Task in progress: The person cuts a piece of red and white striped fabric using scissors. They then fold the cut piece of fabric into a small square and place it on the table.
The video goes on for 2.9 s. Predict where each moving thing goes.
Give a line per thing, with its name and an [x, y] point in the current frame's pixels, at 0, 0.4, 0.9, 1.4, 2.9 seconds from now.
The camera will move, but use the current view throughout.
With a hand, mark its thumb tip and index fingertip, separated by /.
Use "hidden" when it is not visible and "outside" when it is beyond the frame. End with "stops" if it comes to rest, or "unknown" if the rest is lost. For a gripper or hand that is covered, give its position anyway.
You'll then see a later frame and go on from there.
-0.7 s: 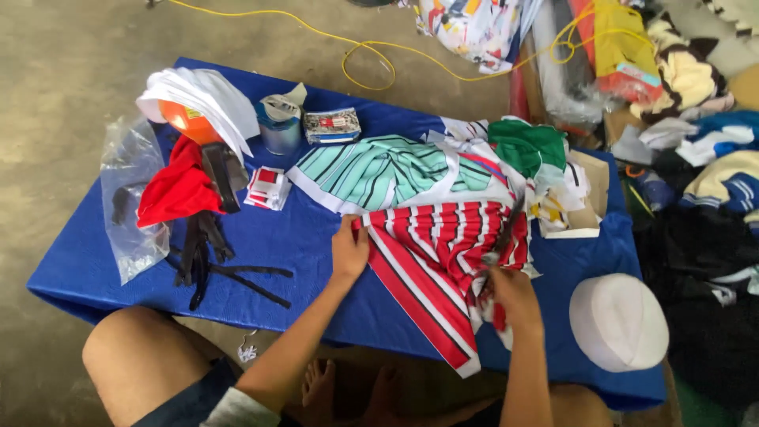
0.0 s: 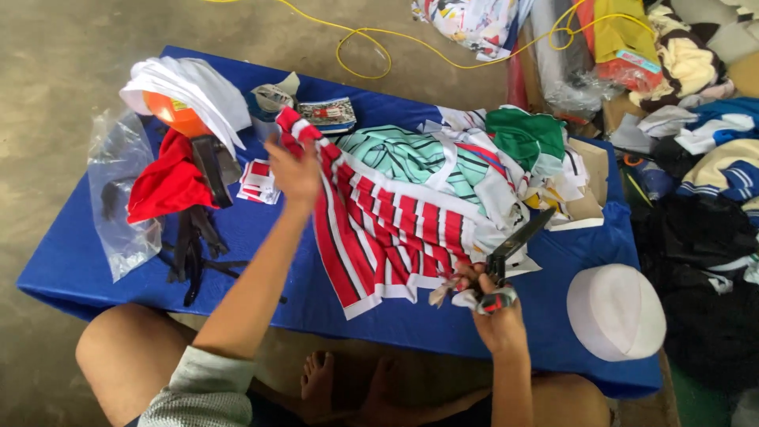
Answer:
red and white striped fabric: [382, 228] [364, 224] [367, 237] [368, 241] [403, 228]
large black scissors: [508, 251] [463, 215] [474, 216] [483, 235] [558, 145]
left hand: [310, 136]/[277, 134] [383, 290]/[368, 251] [347, 311]/[336, 263] [393, 213]/[393, 197] [371, 147]/[370, 94]
right hand: [481, 278]/[477, 270] [477, 243]/[451, 240] [463, 246]/[466, 240] [446, 268]/[447, 259] [515, 178]/[520, 177]

